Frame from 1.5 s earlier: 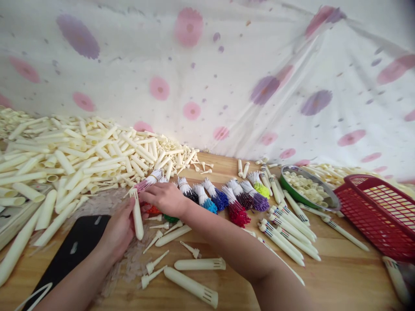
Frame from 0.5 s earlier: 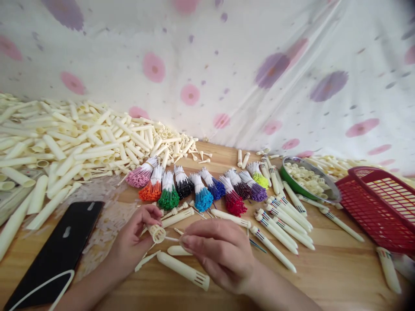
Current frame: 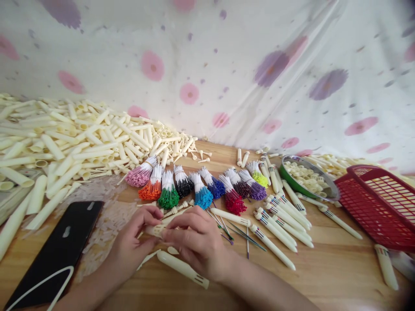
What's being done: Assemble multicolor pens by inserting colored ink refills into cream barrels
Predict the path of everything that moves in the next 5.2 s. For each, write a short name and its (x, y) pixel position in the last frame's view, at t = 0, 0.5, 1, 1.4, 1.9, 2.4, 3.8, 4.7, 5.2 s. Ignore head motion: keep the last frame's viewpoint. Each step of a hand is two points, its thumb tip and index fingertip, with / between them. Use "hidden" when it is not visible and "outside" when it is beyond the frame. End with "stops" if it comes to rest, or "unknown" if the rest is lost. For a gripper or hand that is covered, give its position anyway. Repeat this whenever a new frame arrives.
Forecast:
cream slotted pen barrel: (156, 231) (156, 228) (158, 233) (162, 236) (165, 241) (161, 232) (149, 213) (159, 225) (158, 224)
orange ink refill: hidden hidden hidden hidden hidden hidden (176, 190) (179, 210) (178, 210)
left hand: (159, 233)/(156, 228) (160, 229)/(156, 226) (164, 235)/(159, 232) (169, 240)/(168, 235) (172, 245)/(174, 238) (166, 234)/(166, 231) (157, 217)/(152, 218) (159, 226)/(166, 219) (159, 225)/(164, 217)
right hand: (172, 243)/(160, 240) (170, 231)/(170, 224) (180, 235)/(166, 234) (183, 233)/(171, 237) (182, 237)/(177, 246) (181, 241)/(171, 237) (197, 183)/(198, 181) (194, 202)/(194, 201) (190, 203)/(191, 202)

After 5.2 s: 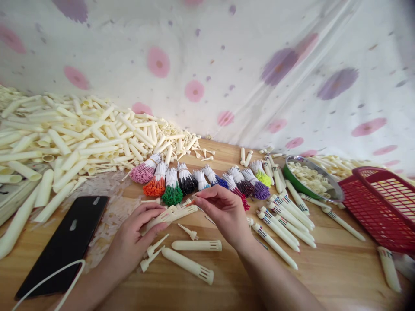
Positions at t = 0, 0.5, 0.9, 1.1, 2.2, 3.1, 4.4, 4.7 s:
cream slotted pen barrel: (162, 219) (165, 219) (164, 220) (163, 220) (168, 228) (171, 234) (172, 241) (171, 240)
orange ink refill: (184, 206) (179, 210) (177, 214) (176, 214) hidden hidden hidden hidden
left hand: (163, 220)/(168, 214) (165, 222)/(169, 215) (166, 222)/(169, 216) (165, 223)/(169, 216) (169, 231)/(173, 224) (173, 235)/(178, 233) (177, 245)/(182, 244) (176, 243)/(181, 240)
right hand: (195, 200)/(196, 199) (178, 209)/(184, 217) (179, 213)/(175, 220) (180, 214)/(174, 219) (187, 233)/(179, 232) (185, 242)/(186, 235) (189, 231)/(187, 244) (188, 235)/(186, 244)

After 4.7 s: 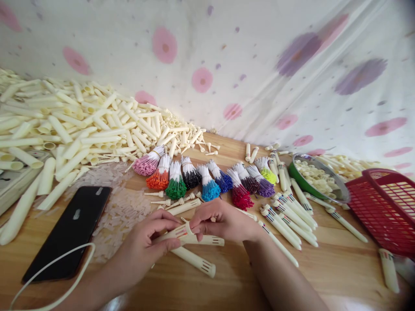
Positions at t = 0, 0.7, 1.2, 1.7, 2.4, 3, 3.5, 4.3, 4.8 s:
cream slotted pen barrel: (174, 234) (156, 206) (153, 203) (164, 207) (170, 215) stops
green ink refill: hidden hidden hidden (198, 186) (194, 198) (192, 198) (191, 197) (194, 199) (186, 203)
left hand: (180, 237)/(184, 234) (158, 209)/(158, 203) (163, 206)/(157, 205) (169, 211)/(169, 210) (172, 220)/(179, 213) (173, 221)/(179, 214) (173, 221)/(180, 214) (171, 221)/(177, 212) (173, 222)/(180, 214)
right hand: (193, 230)/(190, 239) (190, 192)/(187, 192) (177, 193)/(174, 190) (212, 182)/(211, 178) (207, 189)/(209, 188) (203, 189)/(202, 186) (199, 192)/(199, 192) (206, 189)/(207, 191) (191, 199)/(192, 201)

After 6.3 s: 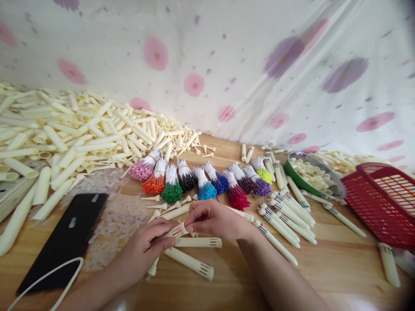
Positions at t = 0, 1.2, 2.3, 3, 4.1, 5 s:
cream slotted pen barrel: (172, 233) (164, 217) (168, 211) (176, 214) stops
black ink refill: hidden hidden hidden (206, 202) (188, 207) (185, 210)
left hand: (176, 236)/(187, 229) (166, 220)/(168, 214) (170, 212)/(171, 211) (172, 219)/(179, 212) (173, 224)/(183, 211) (167, 222)/(177, 206)
right hand: (185, 229)/(185, 237) (193, 191)/(190, 175) (192, 192)/(189, 196) (228, 189)/(230, 191) (192, 207)/(185, 211) (190, 215)/(184, 210)

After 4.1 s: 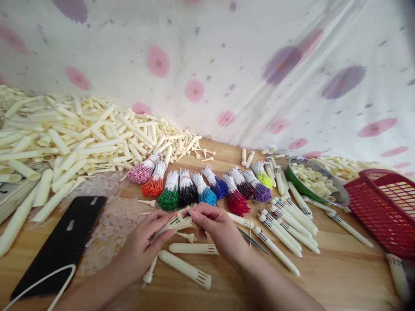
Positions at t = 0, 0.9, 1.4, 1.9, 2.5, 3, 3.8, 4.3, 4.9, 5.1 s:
cream slotted pen barrel: (172, 224) (173, 222) (176, 230) (176, 231) (176, 235) (159, 215) (170, 239) stops
teal tweezers: (254, 243) (254, 243) hidden hidden hidden hidden (247, 230) (193, 243) stops
left hand: (171, 229)/(181, 216) (165, 227)/(176, 210) (172, 237)/(183, 221) (172, 237)/(183, 221) (170, 240)/(185, 225) (157, 220)/(164, 208) (165, 238)/(172, 230) stops
right hand: (190, 212)/(182, 216) (188, 220)/(182, 215) (188, 231)/(184, 228) (189, 231)/(185, 233) (197, 229)/(195, 235) (220, 207)/(226, 218) (247, 229)/(244, 231) (201, 239)/(207, 247) (198, 242)/(205, 252) (200, 240)/(206, 254)

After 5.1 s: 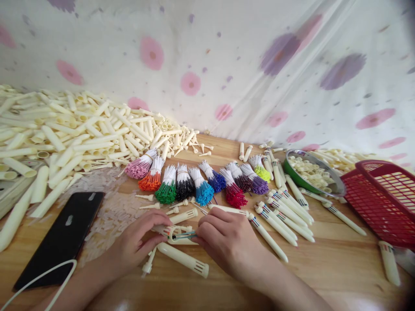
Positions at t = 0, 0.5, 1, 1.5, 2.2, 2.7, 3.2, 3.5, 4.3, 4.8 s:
cream slotted pen barrel: (171, 232) (173, 233) (171, 232) (159, 214) (162, 215) (162, 215) (162, 216) (179, 197) (196, 195) (186, 204)
teal tweezers: (187, 236) (189, 234) (188, 233) (204, 236) (212, 238) stops
bundle of light blue refills: (202, 188) (202, 188) (202, 188) (202, 188) (200, 188) (208, 218) (203, 202) (206, 199) (201, 181) (202, 185)
left hand: (162, 231)/(171, 225) (164, 235)/(179, 223) (165, 236)/(177, 226) (158, 217)/(164, 209) (160, 219)/(165, 211) (160, 218)/(166, 210) (161, 219)/(167, 211) (178, 207)/(185, 192) (204, 184)/(201, 187) (187, 207)/(192, 202)
right hand: (196, 231)/(202, 244) (197, 232)/(203, 244) (198, 231)/(203, 242) (207, 236)/(212, 233) (209, 191)/(203, 184) (215, 202)/(207, 204) (223, 193)/(211, 192) (223, 186)/(207, 184) (217, 195)/(207, 192) (239, 176)/(235, 173)

